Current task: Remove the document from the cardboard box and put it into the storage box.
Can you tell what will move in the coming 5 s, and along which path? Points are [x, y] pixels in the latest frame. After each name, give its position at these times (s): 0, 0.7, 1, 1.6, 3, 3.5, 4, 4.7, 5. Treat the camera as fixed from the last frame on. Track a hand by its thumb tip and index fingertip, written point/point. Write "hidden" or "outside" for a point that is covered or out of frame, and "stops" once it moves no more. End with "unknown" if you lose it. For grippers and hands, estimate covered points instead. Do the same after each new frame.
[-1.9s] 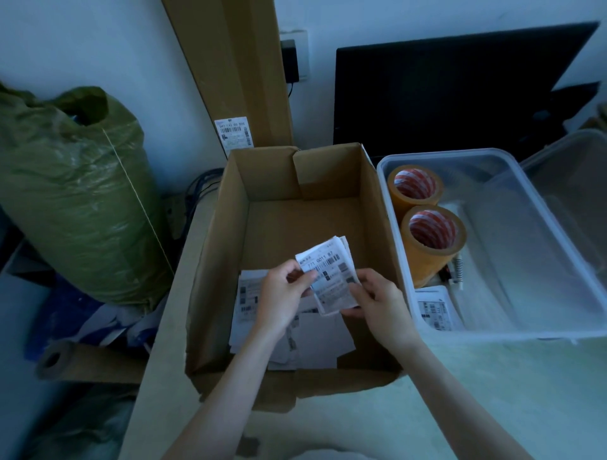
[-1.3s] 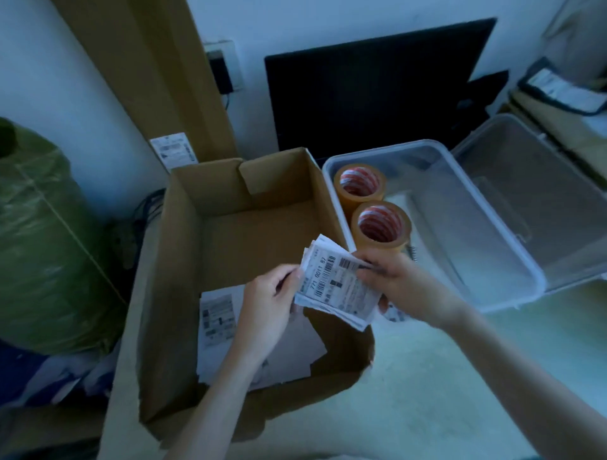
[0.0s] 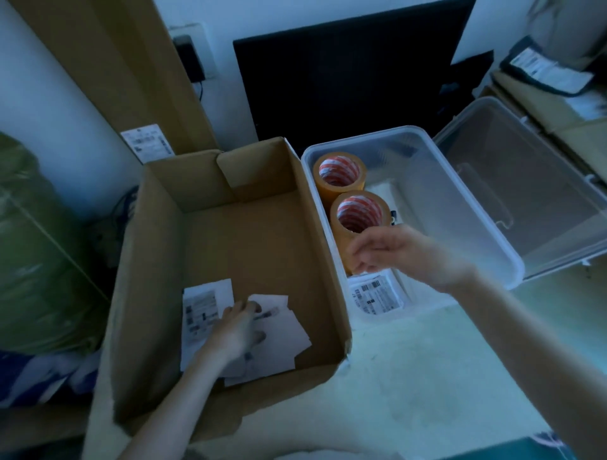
stack of white shipping labels: [278, 332] [278, 347] [268, 325] [251, 300] [257, 277] [261, 281] [249, 289] [241, 278] [243, 271]
left hand: [263, 330]/[260, 308] [270, 343]/[266, 341] [258, 322]/[259, 314] [220, 316]/[223, 309] [210, 309]/[210, 293] [232, 288]/[237, 287] [204, 288]/[213, 284] [206, 281]/[209, 280] [217, 281]/[219, 277]
right hand: [361, 259]/[349, 257] [308, 304]/[291, 296] [304, 301]/[288, 295] [262, 290]/[252, 286] [298, 265]/[279, 261] [290, 271]/[271, 264] [283, 266]/[276, 276] [277, 277]/[268, 275] [277, 271]/[269, 266]

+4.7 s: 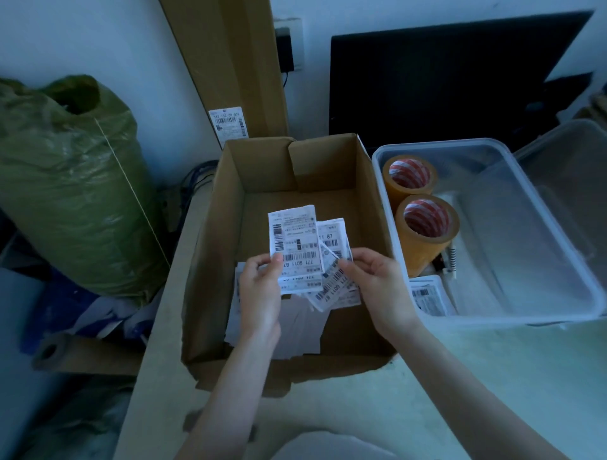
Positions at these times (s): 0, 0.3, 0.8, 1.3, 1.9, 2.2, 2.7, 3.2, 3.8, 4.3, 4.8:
stack of white shipping labels: [308, 256] [312, 250] [319, 251] [295, 252] [290, 266] [294, 277] [317, 224] [343, 259] [342, 268] [326, 276] [340, 266]
left hand: [278, 253]/[278, 253] [288, 254]/[288, 252] [297, 251]/[306, 243] [278, 246]/[279, 240] [271, 269]/[271, 244] [274, 274]/[285, 257] [278, 294]/[248, 274] [263, 287]/[249, 272] [263, 252]/[265, 250] [299, 275]/[319, 272] [287, 306]/[263, 274]
right hand: [343, 261]/[335, 258] [346, 255]/[339, 249] [339, 257]/[329, 249] [313, 253]/[312, 237] [306, 269]/[303, 253] [310, 278]/[307, 277] [322, 235]/[313, 227] [341, 273]/[337, 252] [347, 274]/[338, 259] [336, 272]/[322, 268] [348, 270]/[338, 258]

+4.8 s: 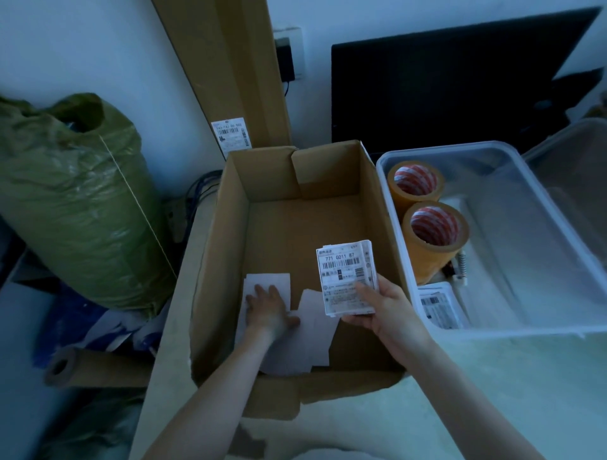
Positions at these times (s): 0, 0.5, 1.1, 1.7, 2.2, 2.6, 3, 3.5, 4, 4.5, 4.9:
stack of white shipping labels: [347, 278] [349, 280] [347, 282] [347, 282] [349, 280] [352, 284] [351, 277] [453, 261] [443, 308] stops
left hand: [295, 317]/[270, 284] [272, 300]/[274, 278] [275, 296]/[275, 284] [270, 277]/[274, 270] [298, 246]/[302, 255] [284, 229]/[291, 228] [327, 250]/[325, 261] [403, 261]/[410, 248] [365, 269]/[377, 266] [356, 276]/[368, 274] [333, 274]/[343, 271]
right hand: [355, 282]/[345, 270] [355, 283]/[347, 269] [354, 284]/[344, 269] [355, 285]/[345, 270] [361, 281]/[346, 271] [362, 283]/[347, 272] [363, 278]/[346, 274] [444, 270]/[434, 265] [453, 310]/[433, 291] [463, 297]/[444, 289] [462, 277]/[448, 277]

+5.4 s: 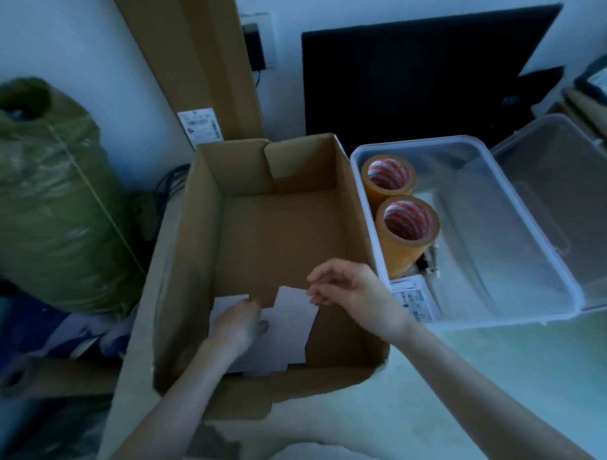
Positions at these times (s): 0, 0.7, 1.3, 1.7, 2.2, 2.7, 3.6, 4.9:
stack of white shipping labels: [266, 341] [254, 332] [237, 316] [269, 288] [285, 291] [296, 284] [295, 284] [291, 295]
left hand: [264, 318]/[259, 305] [278, 344]/[265, 301] [226, 291]/[230, 296] [246, 268]/[254, 259] [259, 259]/[266, 266] [271, 281]/[269, 287] [262, 282]/[258, 286] [266, 293]/[273, 299]
right hand: [321, 287]/[311, 283] [332, 289]/[318, 289] [333, 287]/[321, 282] [296, 291]/[304, 273] [298, 304]/[300, 273] [308, 292]/[314, 270] [310, 295]/[316, 273] [308, 291]/[302, 283]

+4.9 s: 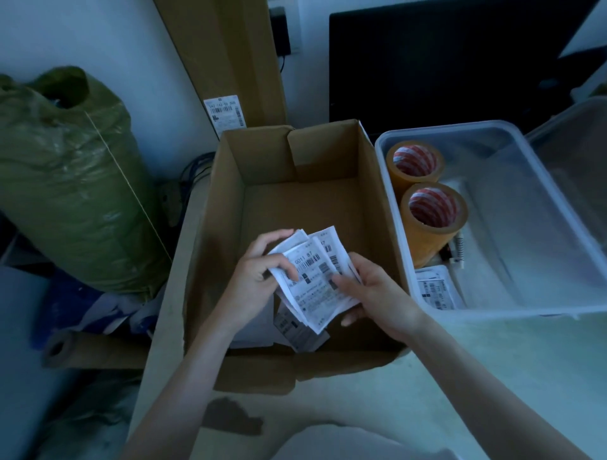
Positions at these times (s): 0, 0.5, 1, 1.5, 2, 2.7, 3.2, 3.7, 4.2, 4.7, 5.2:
stack of white shipping labels: [315, 278] [293, 236] [291, 246] [296, 249] [298, 250] [390, 238] [446, 278] [435, 290] stops
stack of white shipping labels: [301, 331] [301, 331] [301, 331] [301, 331] [301, 331] [301, 331] [301, 331] [301, 331] [301, 331] [301, 331] [301, 309]
left hand: [290, 275]/[298, 281] [275, 242]/[280, 235] [278, 254]/[273, 233] [274, 233]/[277, 232] [280, 237]/[287, 235] [317, 216]/[328, 236] [333, 249]/[342, 265] [332, 258]/[341, 273] [303, 278]/[305, 281] [291, 322]/[303, 292] [286, 299]/[299, 292]
right hand: [333, 274]/[326, 266] [310, 229]/[307, 230] [311, 249]/[307, 243] [311, 255]/[304, 249] [311, 255]/[305, 248] [410, 239]/[402, 231] [458, 275]/[449, 269] [463, 272]/[444, 261] [404, 254]/[398, 254] [330, 270]/[323, 267] [336, 276]/[332, 264]

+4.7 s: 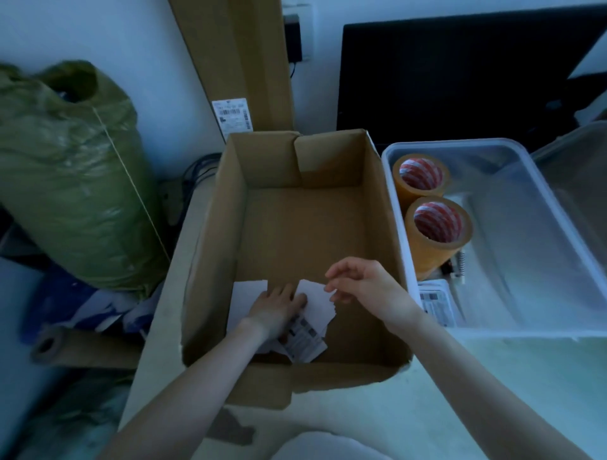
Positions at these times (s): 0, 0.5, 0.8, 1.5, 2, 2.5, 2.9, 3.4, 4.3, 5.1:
stack of white shipping labels: [302, 340] [299, 317] [317, 294] [336, 262] [333, 262] [333, 262] [333, 261] [336, 265] [330, 264] [312, 273]
left hand: [288, 329]/[301, 300] [285, 306]/[298, 299] [311, 280]/[311, 279] [265, 323]/[248, 290] [275, 335]/[255, 289] [261, 313]/[240, 295] [276, 322]/[246, 307] [256, 273]/[253, 269] [286, 269]/[302, 260] [292, 258]/[297, 260]
right hand: [332, 280]/[325, 277] [338, 287]/[334, 274] [329, 298]/[321, 299] [345, 274]/[334, 267] [343, 274]/[333, 267] [344, 274]/[332, 267] [344, 274]/[333, 266] [348, 272]/[336, 266] [348, 269]/[339, 258] [325, 271]/[322, 265]

